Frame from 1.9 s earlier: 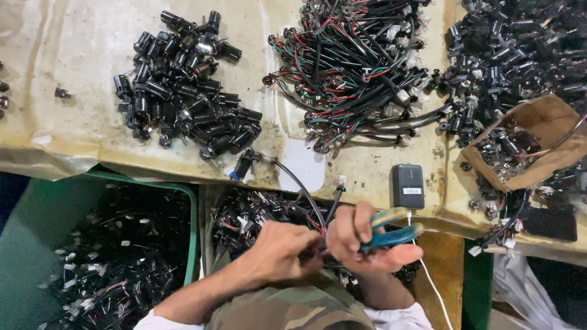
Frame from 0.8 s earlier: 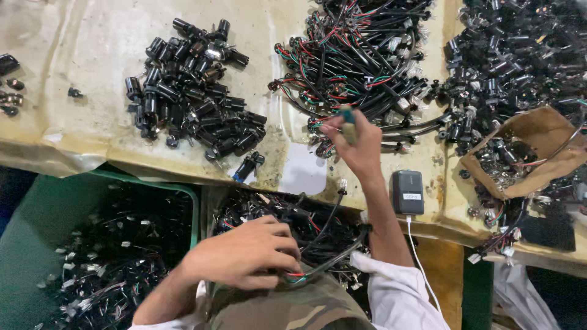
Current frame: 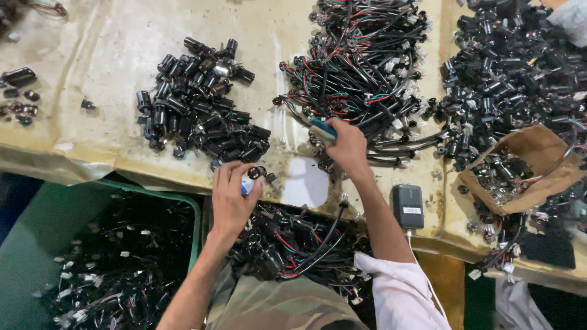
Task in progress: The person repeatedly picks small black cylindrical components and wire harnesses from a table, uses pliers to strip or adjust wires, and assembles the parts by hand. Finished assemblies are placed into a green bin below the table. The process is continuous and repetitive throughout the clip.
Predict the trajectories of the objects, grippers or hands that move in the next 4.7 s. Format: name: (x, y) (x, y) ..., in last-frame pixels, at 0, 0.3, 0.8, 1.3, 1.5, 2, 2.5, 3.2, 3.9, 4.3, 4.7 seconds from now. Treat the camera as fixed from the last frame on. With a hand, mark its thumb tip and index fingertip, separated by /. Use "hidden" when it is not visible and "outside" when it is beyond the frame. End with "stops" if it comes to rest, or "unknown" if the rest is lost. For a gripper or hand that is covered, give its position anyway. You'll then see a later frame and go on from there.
blue-handled pliers: (324, 131) (381, 135) (299, 188) (323, 186) (365, 228) (376, 229) (378, 221) (358, 143) (302, 189) (303, 190) (345, 238)
black cylindrical switch: (254, 173) (272, 178) (272, 191) (284, 193) (301, 224) (305, 238) (317, 250) hidden hidden hidden hidden
black wire harness: hidden (351, 143) (341, 149) (353, 142) (363, 152) (306, 185) (315, 188) hidden hidden hidden hidden
black cylindrical switch: hidden hidden hidden hidden (254, 150) (254, 150) (254, 150) (254, 147) (284, 191) (282, 197) (307, 236)
black wire harness: hidden hidden hidden hidden hidden hidden hidden (339, 147) (328, 160) (326, 163) (324, 171)
left hand: (259, 178)/(249, 163) (282, 191)/(270, 168) (280, 206)/(283, 190) (292, 205)/(296, 190) (305, 237)/(316, 216) (312, 243)/(309, 233) (328, 265)/(318, 247) (269, 167)/(260, 146) (300, 206)/(295, 190) (286, 197)/(293, 199) (314, 253)/(318, 235)
right hand: (323, 134)/(325, 120) (351, 132)/(353, 133) (305, 194)/(303, 178) (310, 195)/(316, 181) (327, 229)/(340, 215) (368, 253)/(350, 230) (386, 226)/(361, 238) (333, 141)/(338, 138) (299, 200)/(299, 177) (299, 197)/(302, 182) (336, 237)/(333, 228)

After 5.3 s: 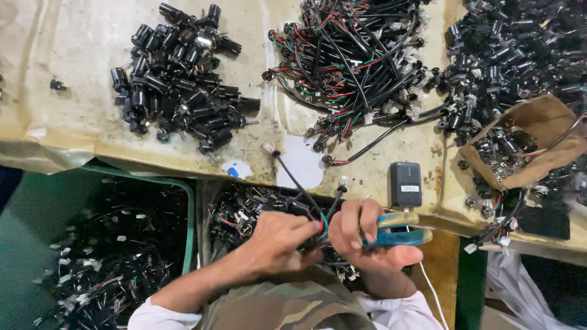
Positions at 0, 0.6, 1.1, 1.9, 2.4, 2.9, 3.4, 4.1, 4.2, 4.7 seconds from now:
blue-handled pliers: (387, 233) (392, 229) (339, 169) (302, 164) (314, 175) (335, 250) (391, 247) (383, 207) (373, 162) (426, 92)
black cylindrical switch: (310, 242) (317, 252) hidden hidden hidden hidden hidden hidden hidden hidden
black wire harness: (299, 186) (303, 192) (328, 224) hidden hidden hidden hidden hidden hidden hidden
black cylindrical switch: (217, 140) (217, 140) (217, 140) (277, 147) (301, 211) (302, 256) (316, 266) hidden hidden hidden
black wire harness: (376, 140) (376, 140) (377, 144) (365, 146) (370, 150) (344, 195) (336, 209) (335, 194) (332, 222) hidden
left hand: (315, 250)/(318, 227) (328, 263)/(318, 246) (276, 271)/(303, 248) (287, 158)/(279, 134) (310, 227)/(310, 209) (307, 272)/(308, 260) (323, 275)/(312, 259) (322, 258)/(324, 235) (306, 270)/(321, 252) (259, 189)/(260, 167)
right hand: (401, 256)/(364, 238) (402, 238)/(369, 246) (326, 176)/(336, 159) (311, 176)/(306, 153) (310, 184)/(316, 168) (311, 268)/(310, 253) (420, 274)/(372, 263) (381, 217)/(359, 220) (350, 159)/(349, 158) (405, 78)/(412, 77)

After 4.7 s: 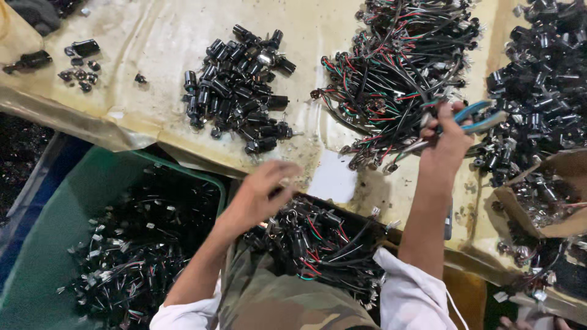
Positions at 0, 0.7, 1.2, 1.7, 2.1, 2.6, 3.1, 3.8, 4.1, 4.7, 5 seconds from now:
blue-handled pliers: (466, 119) (347, 141) (311, 164) (320, 181) (329, 188) (340, 224) (423, 294) (428, 279) (451, 180) (427, 84) (428, 132)
black cylindrical switch: (276, 190) (281, 168) (265, 187) (298, 173) (304, 196) (318, 234) (335, 271) (340, 264) hidden hidden hidden
black wire harness: (413, 147) (324, 125) (353, 143) (356, 159) (362, 162) (339, 174) (358, 220) (372, 207) (354, 265) hidden hidden
black wire harness: hidden hidden hidden hidden hidden hidden hidden hidden hidden (411, 69) (416, 97)
left hand: (294, 190)/(298, 169) (290, 180)/(282, 158) (275, 196)/(275, 181) (303, 181)/(307, 175) (315, 208)/(317, 195) (325, 247)/(327, 233) (342, 275)/(344, 259) (359, 278)/(351, 261) (310, 278)/(323, 274) (305, 282)/(321, 259) (299, 276)/(325, 252)
right hand: (446, 104)/(453, 104) (354, 156)/(355, 136) (310, 165)/(315, 154) (328, 190)/(326, 174) (430, 229)/(428, 232) (451, 239)/(447, 240) (448, 252)/(441, 240) (426, 295)/(396, 283) (426, 179)/(421, 181) (406, 88)/(424, 83) (407, 130)/(413, 125)

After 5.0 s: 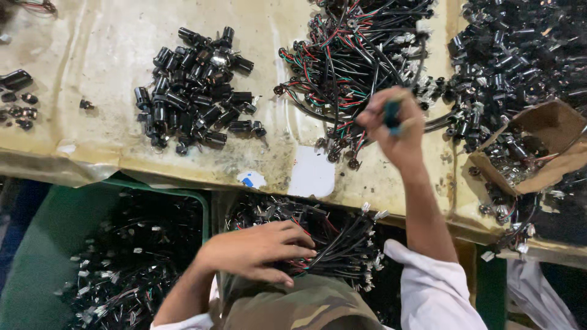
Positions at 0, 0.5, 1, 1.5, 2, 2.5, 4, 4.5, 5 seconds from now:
blue-handled pliers: (393, 116) (309, 182) (315, 184) (336, 222) (364, 238) (362, 227) (348, 133) (344, 136) (316, 163)
black cylindrical switch: (243, 126) (252, 131) (282, 159) (292, 202) (309, 228) (314, 223) hidden hidden hidden
black wire harness: (375, 82) (335, 132) (334, 133) (316, 164) (332, 168) (304, 175) hidden hidden hidden
left hand: (287, 284)/(310, 255) (256, 141)/(252, 125) (293, 167)/(287, 152) (285, 193)/(295, 205) (322, 242)/(319, 228) (322, 229)/(320, 218) (162, 168)/(147, 119) unknown
right hand: (371, 119)/(377, 112) (305, 184)/(309, 171) (305, 187)/(319, 179) (315, 225)/(328, 218) (330, 235)/(344, 222) (325, 232)/(339, 219) (329, 125)/(335, 124) (324, 131)/(330, 129) (309, 179)/(319, 140)

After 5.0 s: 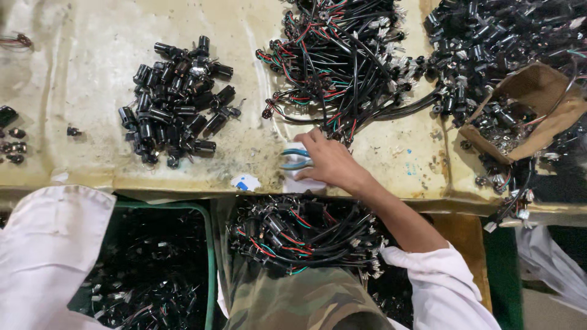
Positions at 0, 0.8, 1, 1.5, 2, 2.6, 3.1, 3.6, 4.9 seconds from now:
blue-handled pliers: (298, 159) (298, 169) (286, 102) (334, 104) (301, 178) (297, 191) (317, 225) (315, 226) (372, 224)
black cylindrical switch: hidden (212, 68) (224, 78) (250, 127) (224, 184) (281, 185) (288, 240) (289, 239) hidden
black wire harness: hidden hidden hidden (310, 158) (319, 142) (317, 141) (297, 179) (291, 180) (310, 198)
right hand: (293, 176)/(298, 136) (298, 176)/(300, 158) (277, 112)/(291, 105) (317, 103)/(318, 106) (285, 175)/(291, 170) (295, 188)/(295, 174) (299, 239)/(299, 228) (290, 232)/(294, 222) (399, 244)/(356, 241)

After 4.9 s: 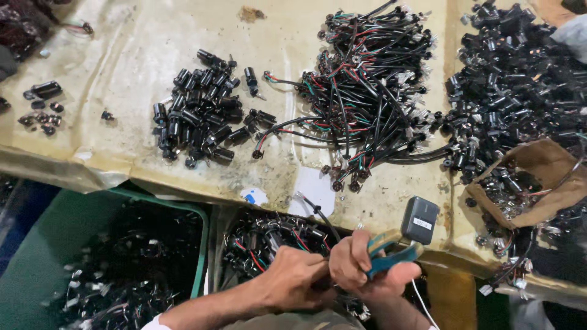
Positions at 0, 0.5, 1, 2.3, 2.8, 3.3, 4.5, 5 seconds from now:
blue-handled pliers: (387, 256) (331, 150) (308, 173) (308, 203) (328, 236) (389, 260) (360, 145) (407, 163)
black wire harness: (327, 223) (336, 309) hidden hidden hidden hidden hidden hidden
black cylindrical switch: (264, 119) (264, 119) (266, 122) (283, 199) (301, 253) (320, 282) hidden hidden
black wire harness: hidden hidden hidden (335, 170) (289, 196) (311, 223) hidden hidden
black cylindrical switch: hidden hidden hidden (236, 144) (236, 144) (236, 144) (246, 156) (270, 209)
left hand: (326, 288)/(318, 276) (292, 314)/(309, 314) (272, 127)/(274, 106) (286, 195)/(295, 195) (306, 266)/(306, 251) (327, 291)/(317, 276) (261, 163)/(252, 149) (290, 216)/(272, 199)
right hand: (412, 279)/(368, 270) (311, 161)/(315, 167) (293, 180)/(305, 176) (311, 208)/(312, 194) (304, 252)/(311, 237) (395, 273)/(366, 277) (360, 153)/(360, 140) (380, 163)/(382, 161)

